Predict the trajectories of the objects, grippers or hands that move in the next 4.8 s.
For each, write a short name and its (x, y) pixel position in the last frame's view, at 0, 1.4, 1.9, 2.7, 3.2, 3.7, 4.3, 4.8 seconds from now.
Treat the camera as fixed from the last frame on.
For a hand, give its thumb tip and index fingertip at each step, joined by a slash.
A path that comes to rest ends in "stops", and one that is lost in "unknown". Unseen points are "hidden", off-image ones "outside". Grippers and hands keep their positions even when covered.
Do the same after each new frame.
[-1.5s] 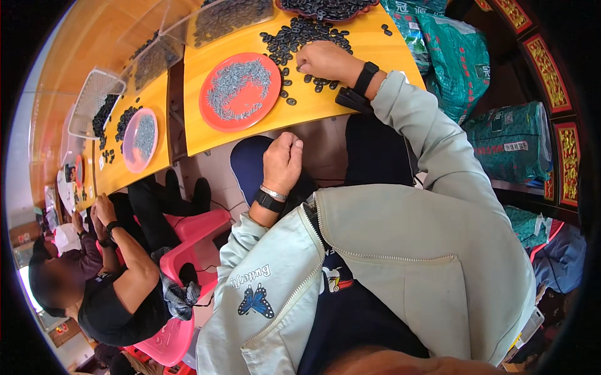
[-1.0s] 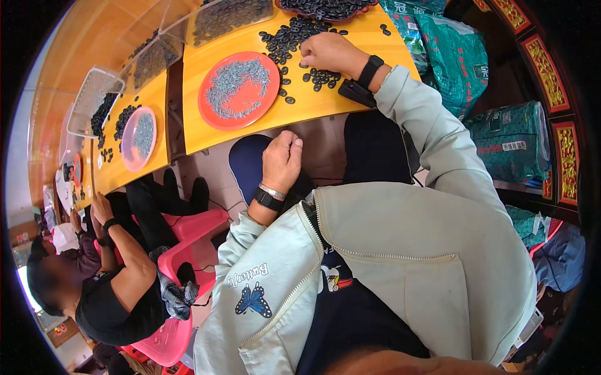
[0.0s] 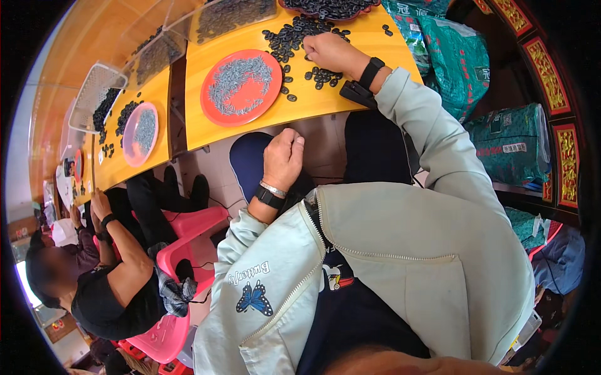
black oval plastic piece: hidden (327, 45) (308, 71) (286, 116) hidden hidden hidden hidden
left hand: (301, 140)/(296, 142) (298, 49)/(291, 48) (307, 75)/(308, 83) (284, 114)/(287, 120) (267, 120)/(270, 125) (252, 126)/(255, 132) stops
right hand: (309, 53)/(312, 52) (330, 45)/(328, 48) (313, 72)/(310, 74) (291, 115)/(293, 114) (274, 115)/(275, 115) (267, 78)/(270, 76) (265, 72)/(267, 70) (258, 80)/(257, 81)

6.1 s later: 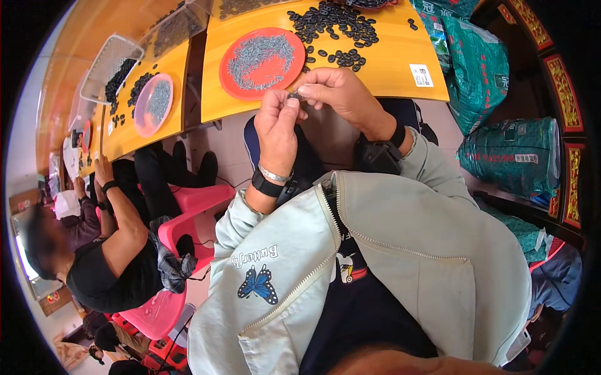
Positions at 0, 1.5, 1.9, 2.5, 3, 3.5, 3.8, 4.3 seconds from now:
black oval plastic piece: (293, 96) (305, 106) (304, 106) (302, 107) (296, 104) (282, 104) (283, 104) (288, 100)
small silver metal pin: (298, 93) (309, 103) (309, 104) hidden hidden (288, 102) (288, 102) (293, 96)
right hand: (302, 90)/(298, 94) (317, 102)/(316, 99) (317, 103)/(316, 100) (314, 105)/(313, 101) (313, 98)/(309, 95) (318, 52)/(324, 46) (321, 44)/(323, 40) (318, 73)/(305, 66)

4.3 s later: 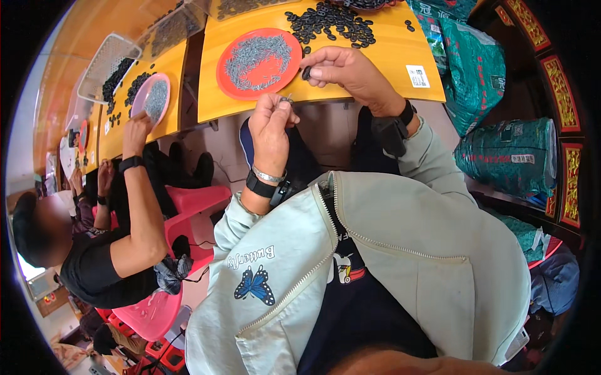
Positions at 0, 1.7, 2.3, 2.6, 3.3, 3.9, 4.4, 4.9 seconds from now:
black oval plastic piece: (306, 72) (293, 99) (299, 96) (301, 97) (296, 98) (294, 105) stops
left hand: (285, 102)/(289, 105) (281, 105)/(287, 107) (275, 106)/(279, 109) (282, 109)/(285, 112) (288, 109)/(291, 114) stops
right hand: (315, 72)/(302, 65) (300, 106)/(287, 94) (308, 100)/(294, 90) (312, 95)/(292, 91) (306, 99)/(291, 93) (304, 107)/(290, 100) stops

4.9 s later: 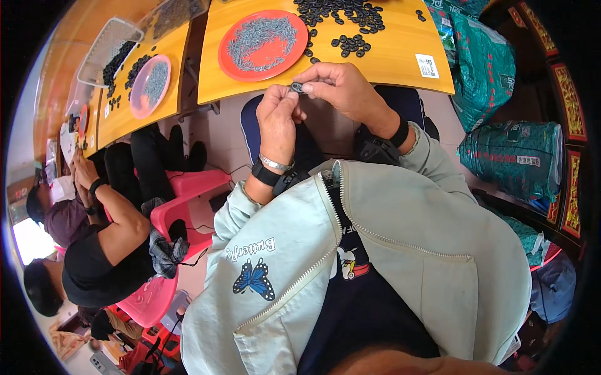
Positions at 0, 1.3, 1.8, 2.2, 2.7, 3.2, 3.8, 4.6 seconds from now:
black oval plastic piece: (293, 90) (299, 91) (297, 104) (297, 106) (296, 104) (293, 94) (326, 51) outside
black oval plastic piece: (298, 87) (300, 85) (297, 97) (297, 100) (296, 100) (294, 90) (326, 48) outside
left hand: (291, 92)/(296, 98) (298, 96)/(289, 86) (299, 106)/(288, 96) (299, 109)/(288, 96) (297, 105)/(289, 96) (294, 99)/(288, 92) (266, 91)/(266, 93) (264, 95)/(265, 98)
right hand: (306, 89)/(296, 82) (308, 101)/(294, 80) (308, 111)/(294, 94) (307, 114)/(294, 98) (306, 110)/(294, 98) (301, 101)/(288, 87) (328, 57)/(322, 49) outside

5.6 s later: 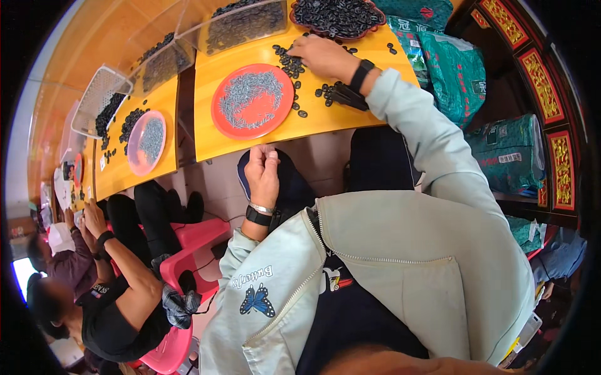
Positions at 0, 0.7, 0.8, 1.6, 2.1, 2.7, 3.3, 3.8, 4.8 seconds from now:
black oval plastic piece: hidden hidden hidden (304, 76) (302, 102) (301, 134) (299, 142) (299, 139) (284, 145)
left hand: (273, 153)/(274, 152) (251, 145)/(243, 136) (249, 145)/(240, 136) (249, 138)/(245, 130) (288, 124)/(300, 132) (294, 136)/(301, 141) (291, 140)/(294, 147) (299, 143)/(301, 148) (278, 143)/(285, 148)
right hand: (305, 59)/(292, 54) (310, 62)/(303, 59) (298, 58)/(294, 56) (306, 76)/(300, 75) (306, 126)/(303, 122) (308, 136)/(300, 127) (305, 144)/(299, 138) (307, 141)/(303, 138) (306, 90)/(304, 87)

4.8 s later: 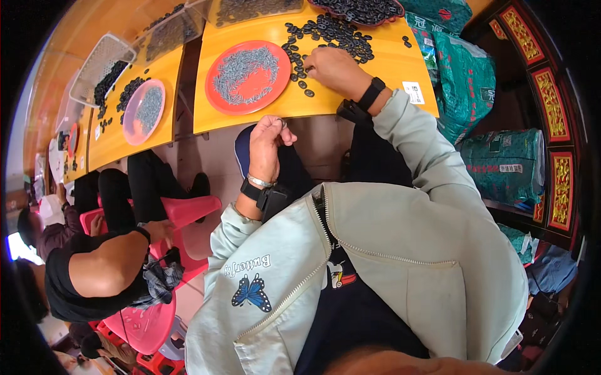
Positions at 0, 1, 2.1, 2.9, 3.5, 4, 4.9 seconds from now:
black oval plastic piece: (283, 123) (288, 122) (287, 124) (247, 126) (258, 124) (266, 123) (273, 119)
left hand: (277, 120)/(283, 126) (282, 117)/(289, 124) (280, 121)/(286, 125) (240, 124)/(246, 127) (248, 125)/(254, 128) (261, 124)/(266, 125) (267, 118)/(276, 121)
right hand: (312, 71)/(310, 68) (316, 84)/(304, 74) (324, 81)/(312, 75) (267, 73)/(269, 70) (260, 73)/(263, 70) (258, 64)/(258, 60) (279, 110)/(274, 113)

